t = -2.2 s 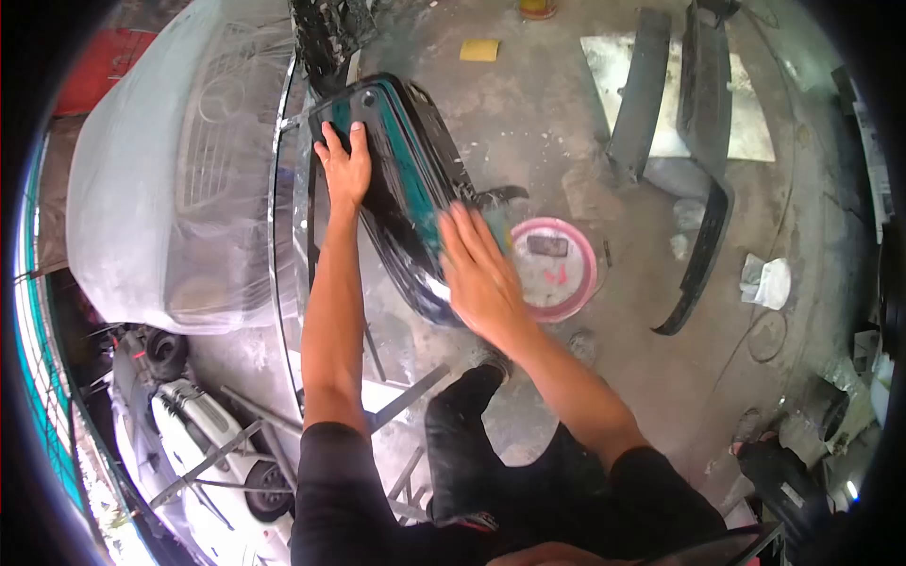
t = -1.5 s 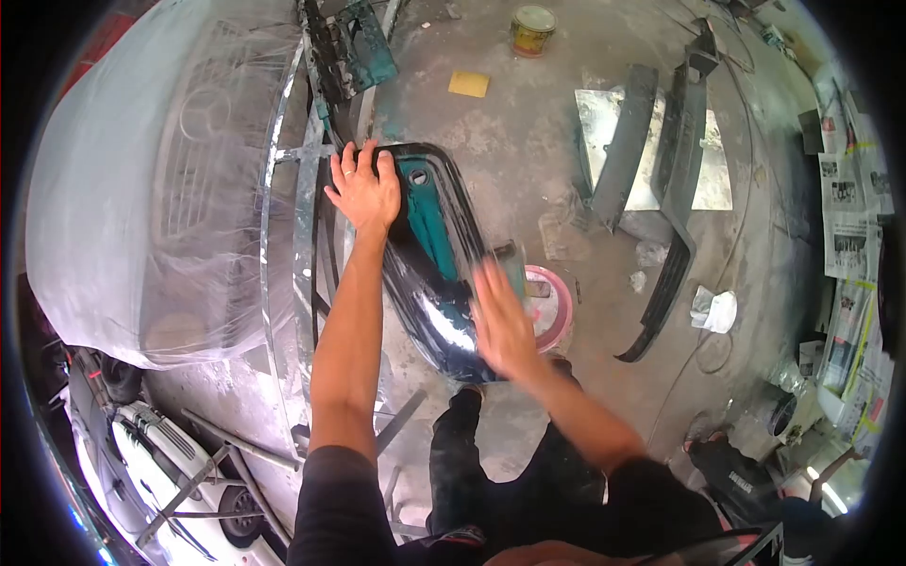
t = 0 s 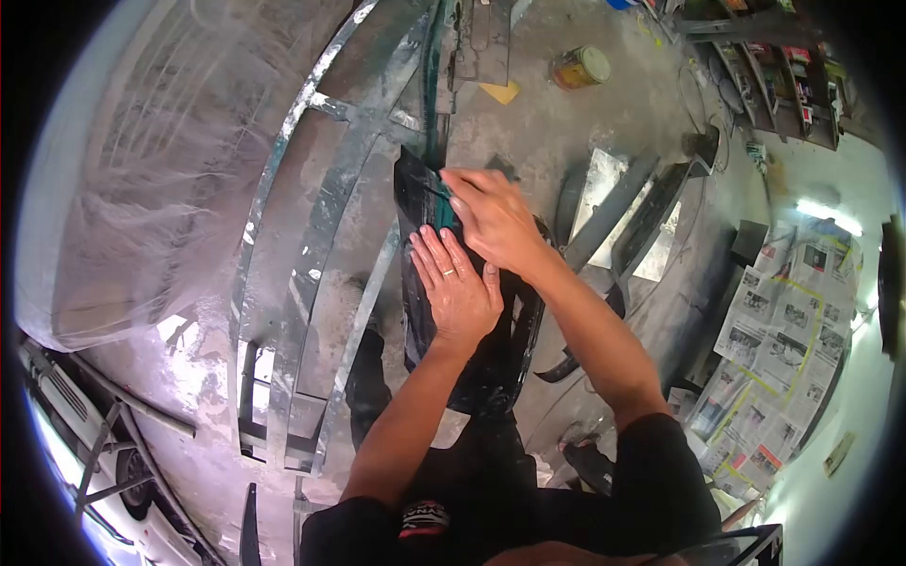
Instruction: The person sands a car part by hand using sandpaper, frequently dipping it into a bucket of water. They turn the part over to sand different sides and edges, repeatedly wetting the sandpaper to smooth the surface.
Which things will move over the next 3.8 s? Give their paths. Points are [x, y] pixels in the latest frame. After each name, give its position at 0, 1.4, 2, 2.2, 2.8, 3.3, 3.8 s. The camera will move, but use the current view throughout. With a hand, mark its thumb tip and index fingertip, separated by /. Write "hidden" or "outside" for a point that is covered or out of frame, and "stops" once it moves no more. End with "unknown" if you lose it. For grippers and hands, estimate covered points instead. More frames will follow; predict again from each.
folded grey and yellow sandpaper: [456, 198] [532, 338] [538, 319] [536, 265] [533, 235] [547, 237] [543, 255]
right hand: [468, 205]/[455, 171] [526, 343]/[512, 327] [525, 323]/[523, 299] [527, 265]/[526, 240] [530, 228]/[521, 209] [540, 235]/[528, 217] [533, 253]/[526, 236]

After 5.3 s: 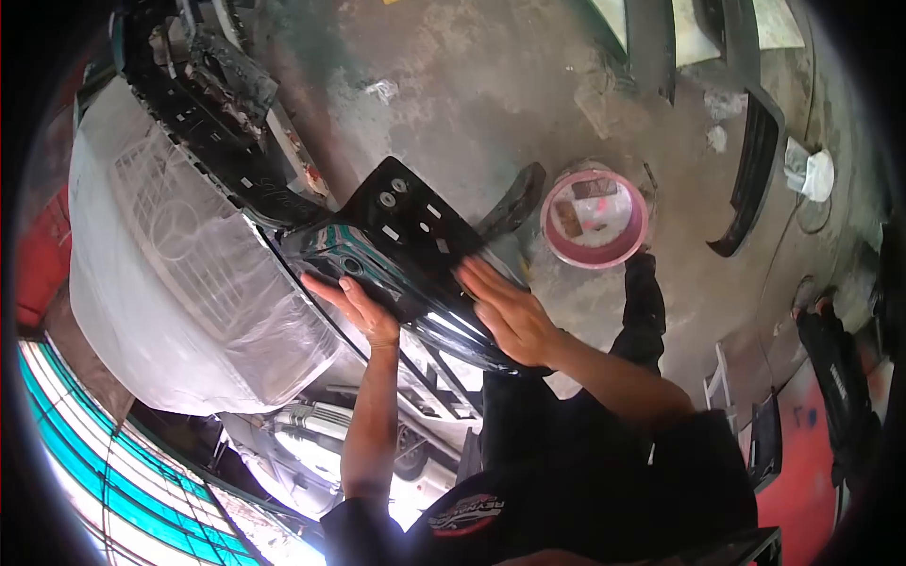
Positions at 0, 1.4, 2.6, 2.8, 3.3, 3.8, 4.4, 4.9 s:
folded grey and yellow sandpaper: [503, 263] [530, 315] [544, 314] [534, 301] [483, 219] [514, 279] [511, 245] [546, 320]
right hand: [477, 304]/[464, 263] [506, 354]/[490, 337] [520, 338]/[512, 303] [511, 333]/[498, 298] [453, 240]/[440, 208] [485, 327]/[472, 290] [490, 272]/[476, 241] [526, 355]/[517, 322]

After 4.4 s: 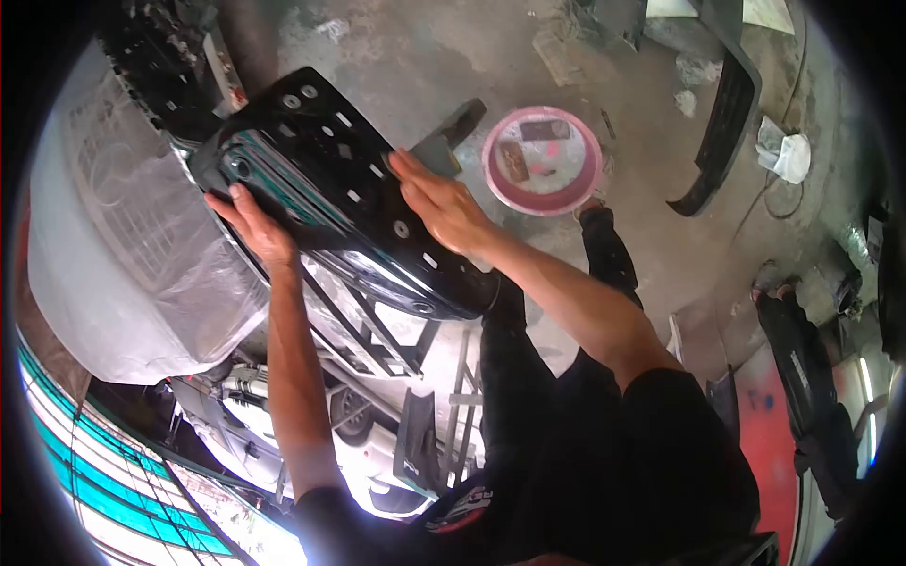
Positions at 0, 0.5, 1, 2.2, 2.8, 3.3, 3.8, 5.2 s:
folded grey and yellow sandpaper: [433, 157] [471, 243] [509, 289] [321, 199] [243, 306] [222, 245] [186, 165] [202, 199]
left hand: [248, 191]/[214, 188] [241, 197]/[213, 180] [239, 204]/[220, 176] [230, 193]/[204, 199] [301, 298]/[268, 267] [232, 244]/[204, 239] [185, 164]/[193, 166] [205, 198]/[202, 191]
right hand: [405, 185]/[394, 153] [444, 284]/[434, 244] [483, 318]/[478, 285] [306, 214]/[301, 161] [247, 326]/[229, 303] [190, 205]/[168, 165] [209, 160]/[216, 112] [210, 156]/[222, 110]

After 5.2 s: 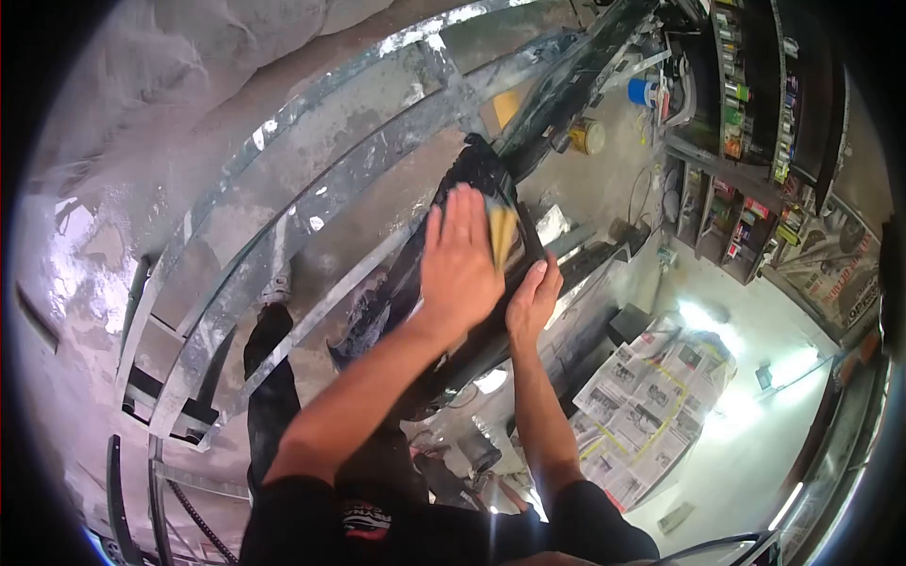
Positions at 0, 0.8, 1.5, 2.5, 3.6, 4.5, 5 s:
folded grey and yellow sandpaper: [497, 229] [504, 246] [528, 268] [523, 286] [393, 323] [404, 368] [404, 340]
left hand: [497, 235]/[472, 189] [496, 251]/[485, 209] [514, 269]/[535, 224] [527, 293]/[537, 256] [409, 324]/[383, 293] [415, 362]/[404, 330] [417, 343]/[398, 314]
right hand: [540, 261]/[549, 249] [542, 261]/[549, 249] [576, 290]/[560, 270] [496, 353]/[504, 328] [499, 348]/[513, 324] stops

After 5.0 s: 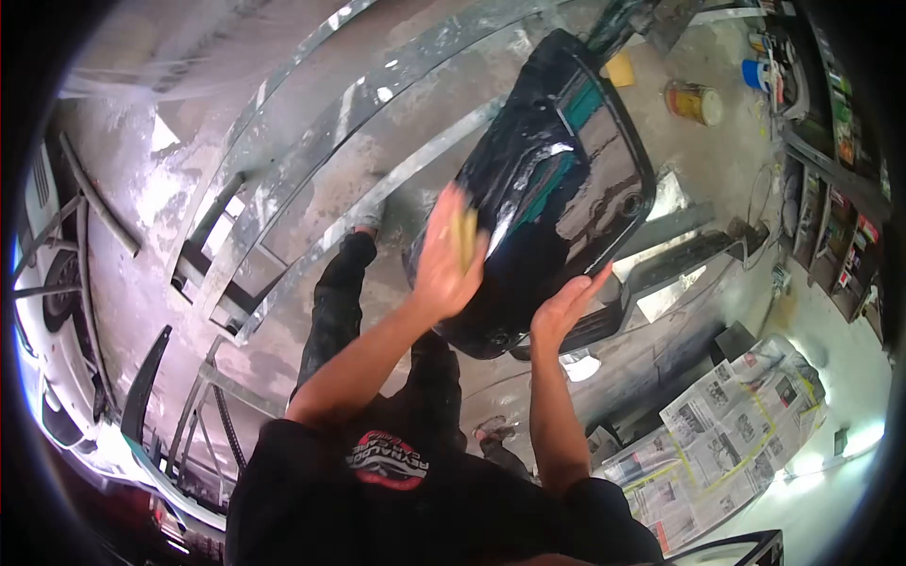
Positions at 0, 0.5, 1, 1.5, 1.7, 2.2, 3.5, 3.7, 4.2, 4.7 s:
folded grey and yellow sandpaper: [464, 231] [461, 313] [549, 210] [497, 280] [547, 198] [438, 282] [541, 87] [543, 152] [566, 172] [573, 198]
left hand: [480, 240]/[460, 194] [477, 295]/[465, 248] [549, 223]/[547, 166] [497, 287]/[496, 241] [544, 212]/[551, 163] [454, 278]/[434, 242] [568, 83]/[531, 72] [574, 154]/[534, 109] [574, 182]/[560, 127] unknown

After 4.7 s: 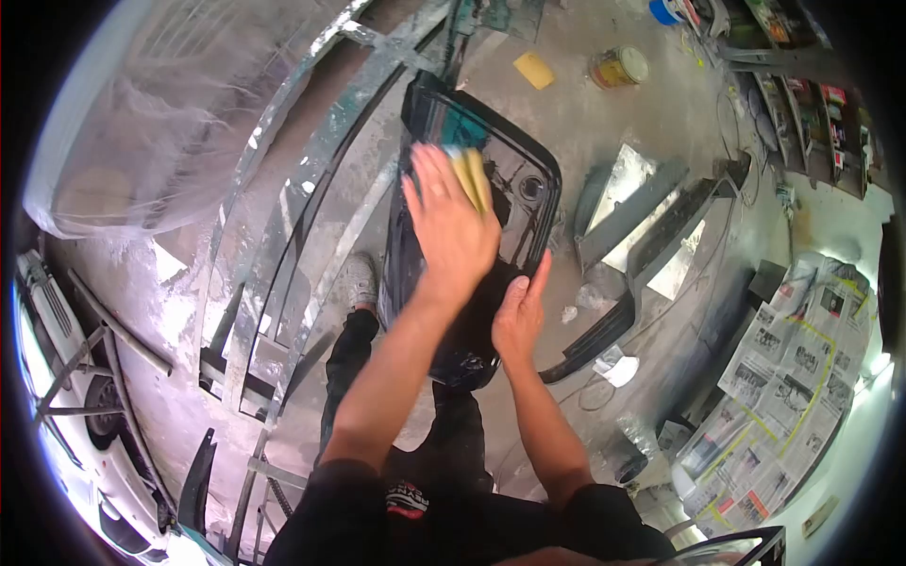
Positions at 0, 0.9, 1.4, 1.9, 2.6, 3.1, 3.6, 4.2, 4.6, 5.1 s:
folded grey and yellow sandpaper: [473, 209] [504, 242] [508, 323] [534, 285] [500, 248] [482, 340] [486, 250] [438, 362] [419, 388] [510, 411]
right hand: [521, 280]/[553, 253] [558, 281]/[538, 251] [474, 348]/[515, 325] [499, 349]/[514, 325] [508, 348]/[504, 325] [506, 348]/[504, 326] [503, 350]/[502, 328] [506, 348]/[501, 327] [499, 350]/[507, 326] [532, 420]/[524, 388]

